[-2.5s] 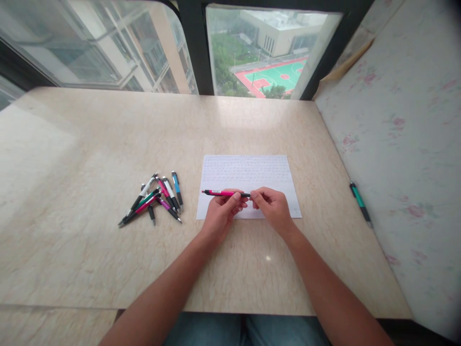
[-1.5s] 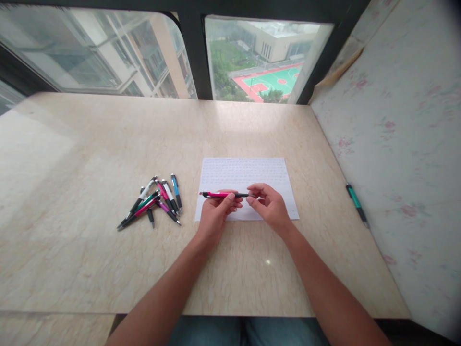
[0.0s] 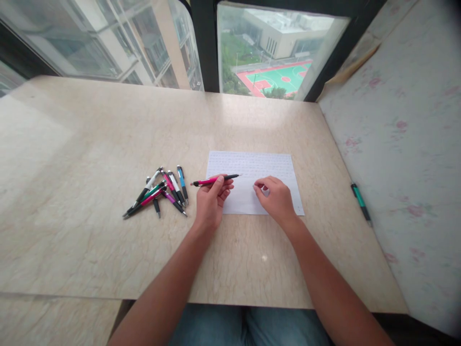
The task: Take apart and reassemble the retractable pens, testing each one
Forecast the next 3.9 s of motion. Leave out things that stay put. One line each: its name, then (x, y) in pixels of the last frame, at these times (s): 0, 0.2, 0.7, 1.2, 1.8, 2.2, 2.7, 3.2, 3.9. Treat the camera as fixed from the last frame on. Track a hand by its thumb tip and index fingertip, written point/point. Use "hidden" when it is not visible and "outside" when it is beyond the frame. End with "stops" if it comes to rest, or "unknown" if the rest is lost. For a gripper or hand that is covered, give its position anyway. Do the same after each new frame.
pink pen barrel: (210, 182) (206, 180) (217, 183) (223, 184) (221, 183) (223, 184) (228, 188) (230, 185) (229, 184)
black rubber grip sleeve: (230, 177) (227, 175) (239, 182) (255, 193) (256, 177) (252, 176) stops
left hand: (223, 177)/(225, 176) (222, 175)/(223, 176) (233, 182)/(235, 181) (240, 185)/(242, 186) (237, 183)/(239, 183) (238, 184)/(240, 185) (243, 187)/(244, 186) (237, 185)/(239, 185) (236, 184)/(238, 184)
right hand: (257, 187)/(253, 187) (252, 182)/(250, 183) (257, 181)/(252, 178) (258, 196)/(251, 194) (258, 183)/(256, 178) (263, 175)/(256, 176) (255, 186)/(253, 198) stops

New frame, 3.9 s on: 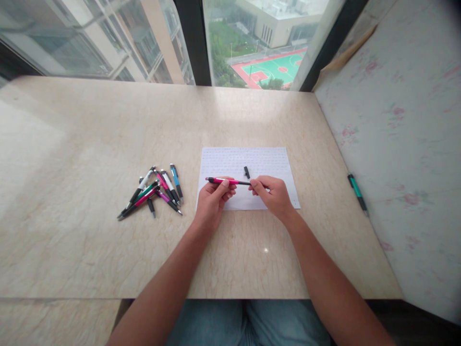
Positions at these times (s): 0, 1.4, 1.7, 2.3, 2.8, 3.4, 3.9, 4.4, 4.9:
black plastic pen tube: (244, 184) (244, 182) (245, 181) (248, 179) (257, 178) (267, 168) (250, 172) stops
small metal spring: hidden hidden hidden hidden hidden hidden hidden (250, 183) (256, 175)
left hand: (229, 180)/(232, 180) (228, 181)/(231, 180) (227, 180)/(230, 179) (226, 180)/(230, 179) (221, 179)/(227, 179) (219, 178)/(224, 178) (220, 177)/(224, 178) (228, 180)/(231, 179) (220, 176)/(222, 174)
right hand: (252, 181)/(251, 193) (252, 181)/(250, 189) (251, 184)/(249, 180) (257, 183)/(255, 180) (268, 180)/(266, 176) (274, 172)/(274, 168) (256, 181)/(251, 177) (251, 185)/(250, 184) (259, 178)/(257, 178)

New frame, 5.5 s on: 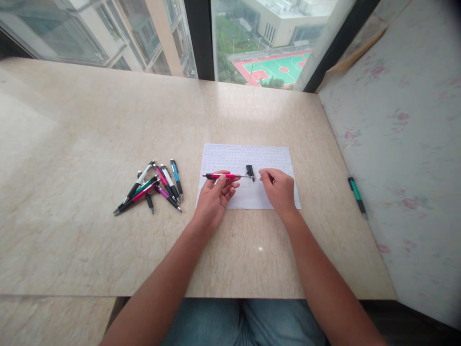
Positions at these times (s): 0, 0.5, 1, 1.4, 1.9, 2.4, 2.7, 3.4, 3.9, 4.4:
pink pen barrel: (220, 176) (226, 177) (217, 174) (222, 176) (232, 180) (227, 179) (229, 180) stops
thin ink refill: (243, 177) (250, 181) (264, 174) (257, 171) stops
left hand: (227, 174)/(228, 173) (231, 176)/(231, 175) (222, 172)/(223, 171) (227, 174)/(229, 174) (238, 181)/(239, 180) (234, 178)/(236, 177) (235, 179)/(237, 179) (236, 180)/(235, 181) (238, 181)/(237, 183) (233, 178)/(235, 178)
right hand: (263, 171)/(259, 176) (257, 185)/(253, 187) (268, 181)/(264, 180) (256, 178)/(251, 180) (247, 181)/(242, 183) (263, 173)/(260, 173) (266, 173)/(262, 173) (255, 176)/(249, 178) (246, 182)/(244, 184) (240, 187)/(238, 188)

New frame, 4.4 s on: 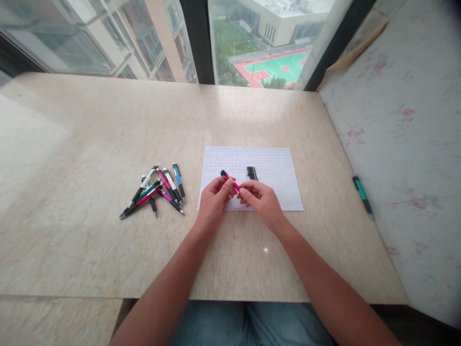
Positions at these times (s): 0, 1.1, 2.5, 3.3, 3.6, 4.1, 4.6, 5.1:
pink pen barrel: (231, 182) (231, 181) (263, 174) (262, 174) (259, 165) (235, 182) (228, 180) (228, 180)
left hand: (232, 181)/(235, 181) (232, 181)/(234, 181) (245, 191)/(242, 203) (243, 188)/(244, 199) (242, 187)/(245, 189) (239, 184)/(237, 189) (230, 178)/(232, 185) (230, 179)/(233, 182)
right hand: (240, 190)/(238, 190) (242, 188)/(238, 189) (244, 195)/(252, 207) (267, 183)/(269, 181) (265, 179)/(265, 181) (243, 195)/(245, 196) (262, 180)/(257, 175) (261, 179)/(258, 177)

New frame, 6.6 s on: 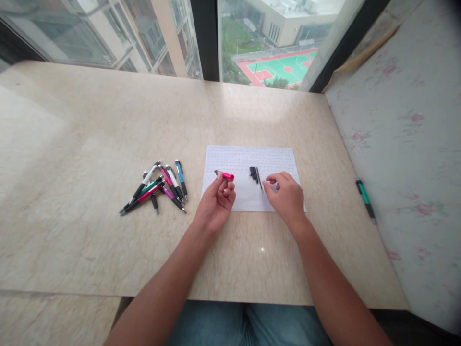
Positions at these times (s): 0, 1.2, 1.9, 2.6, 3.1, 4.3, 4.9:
thin ink refill: (260, 180) (257, 171) (253, 179) (250, 183) (251, 183) (245, 178) (245, 179)
left hand: (224, 174)/(225, 176) (226, 174)/(227, 178) (217, 172)/(219, 175) (232, 177)/(232, 176) (234, 178)/(233, 178) (229, 176)/(228, 177) (229, 176)/(229, 177)
right hand: (266, 183)/(266, 183) (267, 180)/(266, 176) (269, 184)/(269, 187) (263, 185)/(267, 196) (263, 183)/(267, 196) (264, 183)/(259, 173) (263, 182)/(260, 176)

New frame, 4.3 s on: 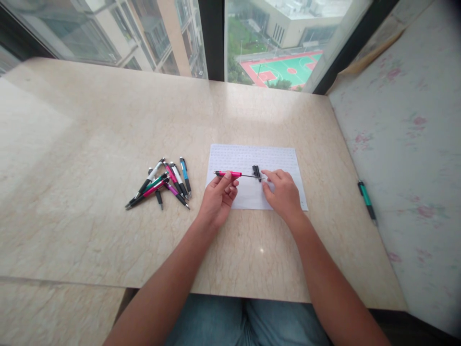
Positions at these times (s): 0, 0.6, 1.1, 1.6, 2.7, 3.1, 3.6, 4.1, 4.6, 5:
black plastic pen tube: (259, 174) (259, 174) (259, 174) (259, 174) (259, 174) (259, 174) (256, 175) (269, 171) (269, 173) (271, 174)
small metal spring: hidden (263, 180) (263, 179) (265, 178) (259, 182) (258, 181) (257, 178) (256, 176) (252, 175) (251, 174)
right hand: (266, 182)/(261, 172) (265, 180)/(262, 175) (268, 181)/(268, 182) (270, 182)/(270, 184) (266, 184)/(265, 186) (262, 186)/(261, 183) (252, 183)/(260, 168) (265, 181)/(269, 163) (274, 176)/(269, 173) (275, 177)/(273, 176)

